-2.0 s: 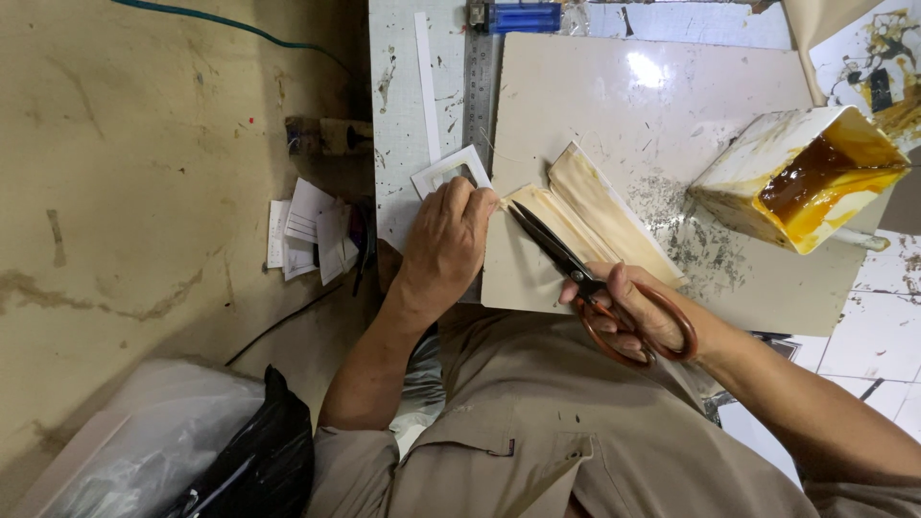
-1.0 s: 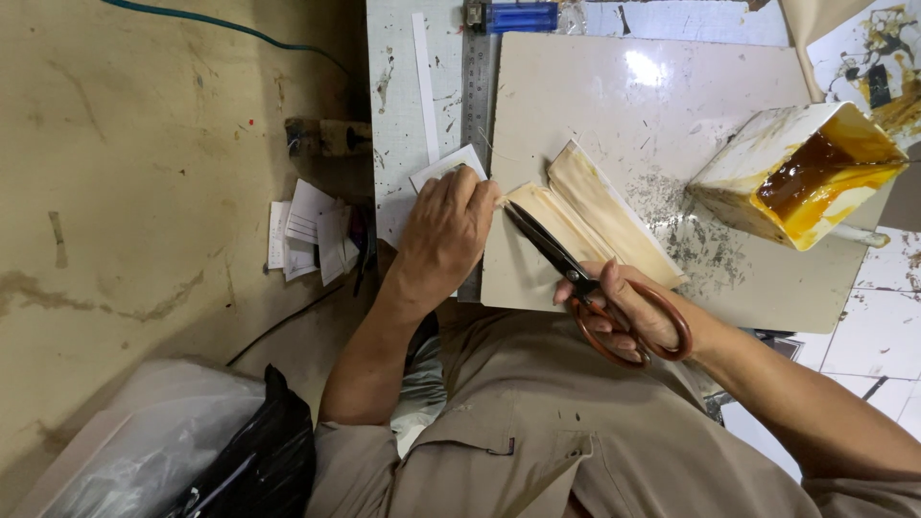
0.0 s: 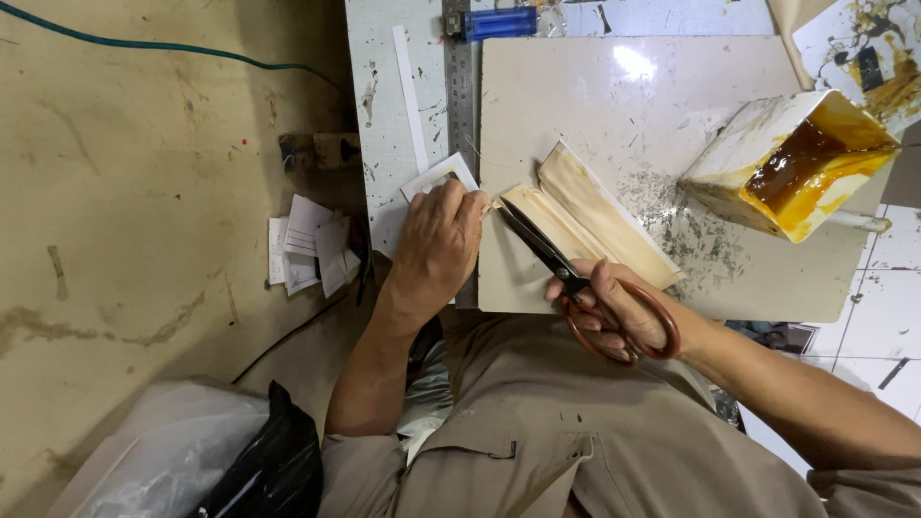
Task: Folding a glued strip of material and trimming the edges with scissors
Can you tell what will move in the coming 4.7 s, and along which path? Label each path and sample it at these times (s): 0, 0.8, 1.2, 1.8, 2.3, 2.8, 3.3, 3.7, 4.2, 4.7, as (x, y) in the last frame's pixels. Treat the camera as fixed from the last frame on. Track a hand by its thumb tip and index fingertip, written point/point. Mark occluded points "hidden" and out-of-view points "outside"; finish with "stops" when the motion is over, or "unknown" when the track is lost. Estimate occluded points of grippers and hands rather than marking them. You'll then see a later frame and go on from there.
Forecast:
large scissors with red-brown handles: (576, 282) (570, 283) (613, 298) (618, 280) (619, 278) (620, 276) (633, 278) (643, 288) (654, 298) (672, 304)
left hand: (477, 210)/(481, 208) (463, 215)/(472, 211) (489, 246)/(490, 223) (510, 225)/(509, 197) (512, 226)/(515, 193) (514, 232)/(518, 193) (513, 233)/(523, 192) (521, 248)/(543, 207) (522, 246)/(541, 203) (558, 281)/(585, 242)
right hand: (602, 257)/(557, 300) (574, 274)/(552, 306) (621, 320)/(592, 327) (599, 305)/(610, 283) (600, 302)/(612, 282) (604, 296)/(611, 282) (617, 303)/(622, 285) (628, 312)/(633, 296) (638, 320)/(643, 302) (653, 327)/(662, 311)

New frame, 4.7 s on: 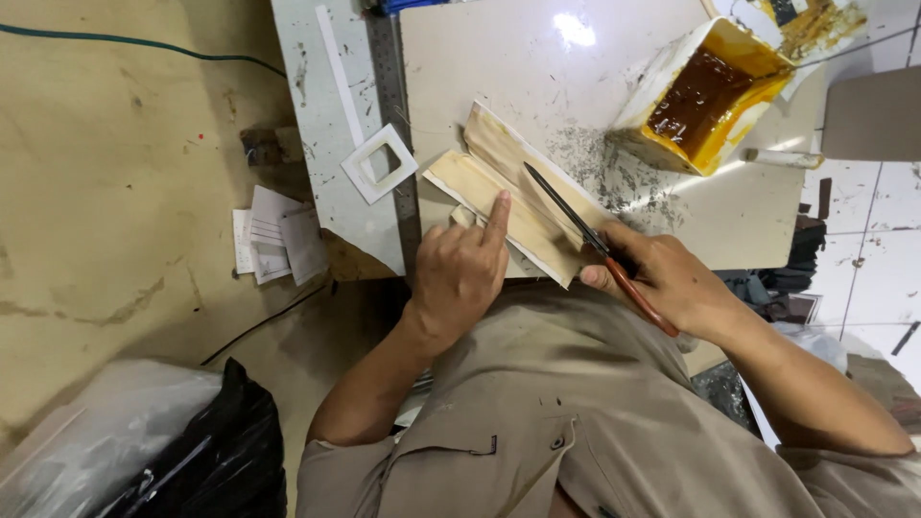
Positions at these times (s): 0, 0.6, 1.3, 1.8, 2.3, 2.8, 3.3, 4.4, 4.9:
large scissors with red-brown handles: (600, 250) (622, 257) (623, 253) (496, 120) (541, 188) (617, 320) (622, 333) (626, 325) (630, 324)
cream glued strip of material: (522, 194) (522, 194) (522, 194) (522, 194) (522, 194) (522, 194) (534, 206) stops
left hand: (492, 238)/(510, 195) (531, 280)/(562, 241) (532, 305)/(553, 286) (438, 255)/(457, 228) (476, 257)/(480, 235) (514, 272)/(520, 259) (532, 270)/(519, 252) (536, 268)/(524, 252) (526, 263)/(528, 257)
right hand: (580, 272)/(596, 260) (596, 280)/(608, 265) (613, 274)/(615, 253) (514, 153)/(498, 110) (545, 232)/(530, 172) (660, 316)/(587, 322) (686, 314)/(597, 342) (655, 336)/(601, 328) (652, 331)/(608, 345)

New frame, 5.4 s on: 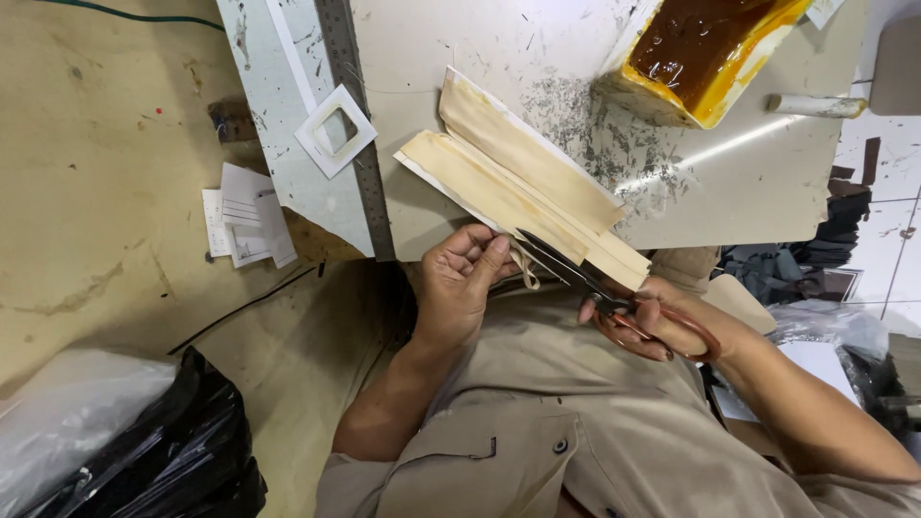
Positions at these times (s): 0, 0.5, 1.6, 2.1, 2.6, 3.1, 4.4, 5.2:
large scissors with red-brown handles: (610, 301) (606, 302) (591, 293) (584, 287) (576, 284) (595, 298) (563, 277) (549, 279)
cream glued strip of material: (520, 181) (520, 185) (522, 190) (524, 192) (524, 193) (521, 193) (498, 187) (500, 189)
left hand: (500, 241)/(505, 235) (500, 241)/(505, 233) (490, 232)/(499, 230) (491, 234)/(500, 233) (486, 237)/(500, 232) (466, 223)/(474, 224) (456, 224)/(469, 231) (456, 225)/(471, 223)
right hand: (643, 299)/(596, 330) (620, 318)/(595, 325) (593, 312)/(577, 305) (586, 303)/(556, 284) (589, 313)/(572, 306) (612, 323)/(578, 279) (577, 294)/(537, 286) (566, 279)/(541, 310)

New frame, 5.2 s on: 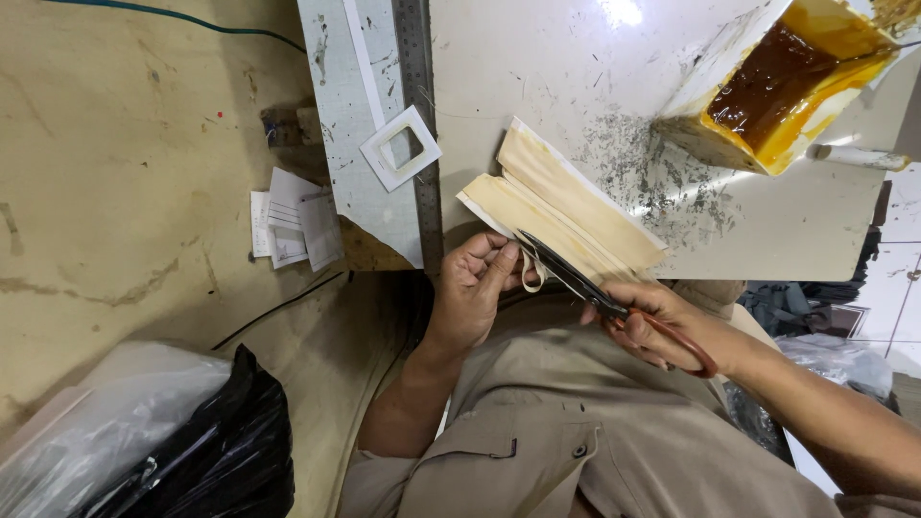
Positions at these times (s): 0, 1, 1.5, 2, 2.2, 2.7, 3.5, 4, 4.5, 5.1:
large scissors with red-brown handles: (610, 305) (601, 303) (597, 301) (595, 300) (595, 300) (589, 298) (579, 297) (573, 293) stops
left hand: (512, 246)/(524, 245) (512, 249)/(524, 248) (512, 251)/(524, 247) (483, 225)/(496, 226) (486, 226)/(500, 227) (485, 235)/(497, 231) (484, 239)/(496, 237) stops
right hand: (633, 307)/(596, 333) (612, 298)/(581, 329) (605, 291)/(575, 322) (605, 297)/(581, 325) (603, 297)/(580, 327) (586, 297)/(566, 322) (576, 299)/(559, 315) (568, 298)/(553, 309) (566, 305)/(551, 310) (556, 310)/(542, 309)

